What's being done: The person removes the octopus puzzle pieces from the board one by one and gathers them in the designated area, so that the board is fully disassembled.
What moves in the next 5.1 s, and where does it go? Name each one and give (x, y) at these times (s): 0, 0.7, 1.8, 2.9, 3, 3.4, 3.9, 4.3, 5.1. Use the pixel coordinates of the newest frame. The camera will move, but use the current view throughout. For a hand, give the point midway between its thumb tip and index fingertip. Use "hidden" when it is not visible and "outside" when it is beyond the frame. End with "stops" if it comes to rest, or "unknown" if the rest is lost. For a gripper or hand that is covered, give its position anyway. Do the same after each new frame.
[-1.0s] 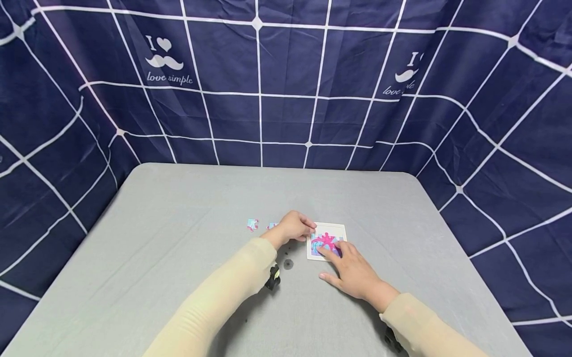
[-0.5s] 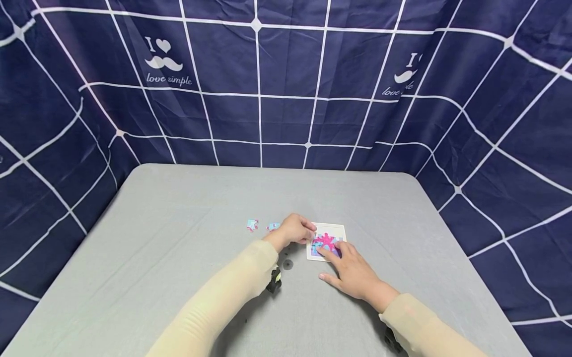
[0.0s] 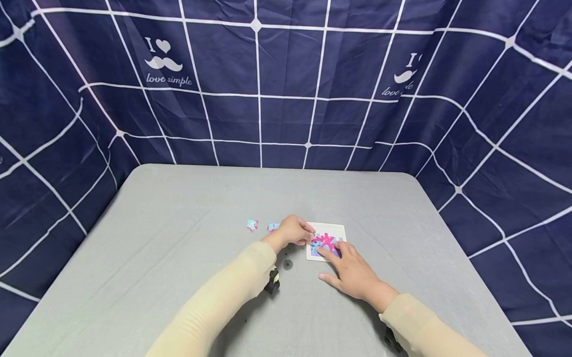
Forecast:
blue puzzle piece with pink tentacle: (316, 239) (305, 243) (274, 248) (251, 248) (251, 248) (246, 251) (250, 247) stops
left hand: (322, 238) (311, 240) (277, 246) (255, 245) (254, 244) (250, 245) (251, 240) (261, 235) (291, 233)

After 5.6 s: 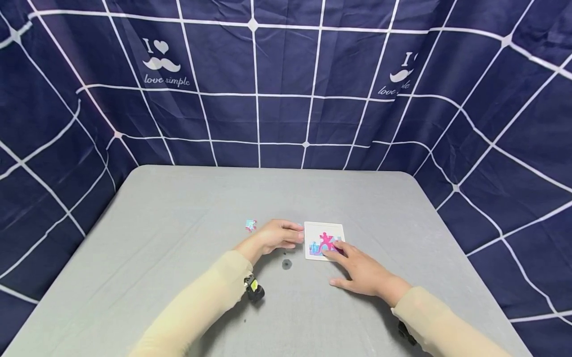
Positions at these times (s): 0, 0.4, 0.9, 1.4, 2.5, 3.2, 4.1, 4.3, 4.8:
pink octopus face puzzle piece: (326, 239) (326, 239) (326, 239) (326, 239) (328, 237) (326, 237) (299, 243) (293, 243) (278, 244)
left hand: (311, 235) (322, 232) (326, 232) (330, 232) (334, 236) (330, 236) (305, 241) (298, 242) (283, 243)

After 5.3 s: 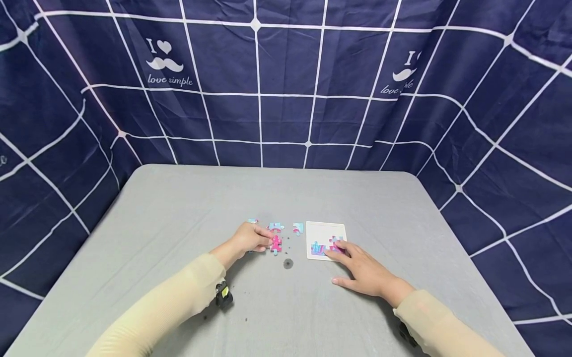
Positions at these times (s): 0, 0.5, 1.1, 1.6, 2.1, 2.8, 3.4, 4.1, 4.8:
left hand: (281, 242) (279, 244) (278, 240) (292, 241) (312, 239) (334, 239) (335, 238) (337, 242) (341, 243)

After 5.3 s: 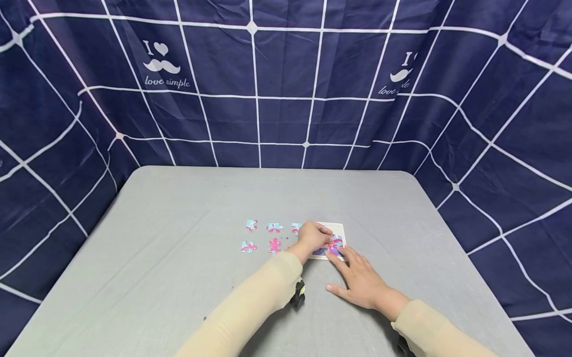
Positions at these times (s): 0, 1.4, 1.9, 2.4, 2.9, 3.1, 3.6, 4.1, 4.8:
blue and magenta puzzle piece: (337, 240) (313, 236) (302, 240) (296, 245) stops
left hand: (341, 240) (318, 234) (306, 237) (300, 242) (300, 246) (300, 246) (302, 242) (315, 240) (323, 242)

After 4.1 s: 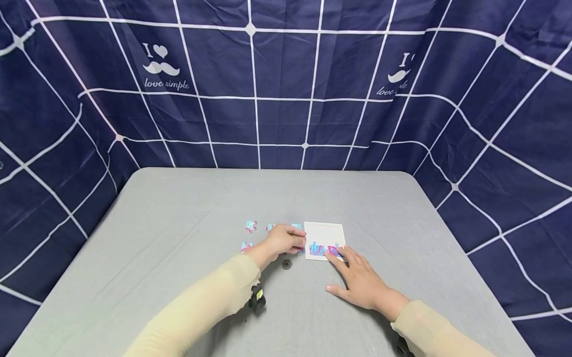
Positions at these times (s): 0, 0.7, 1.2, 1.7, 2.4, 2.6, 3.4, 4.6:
blue corner puzzle piece: (315, 249) (315, 249) (315, 250) (316, 249) (317, 247) (318, 247) (307, 248) (261, 263)
left hand: (315, 241) (323, 243) (324, 242) (323, 242) (324, 247) (324, 247) (313, 247) (266, 261)

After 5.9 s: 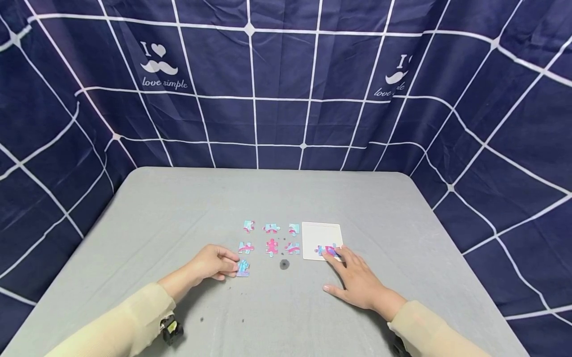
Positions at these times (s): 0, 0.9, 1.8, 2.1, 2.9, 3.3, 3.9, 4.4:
left hand: (245, 267) (269, 255) (307, 246) (318, 244) (324, 246) (325, 245) (328, 246) (330, 249)

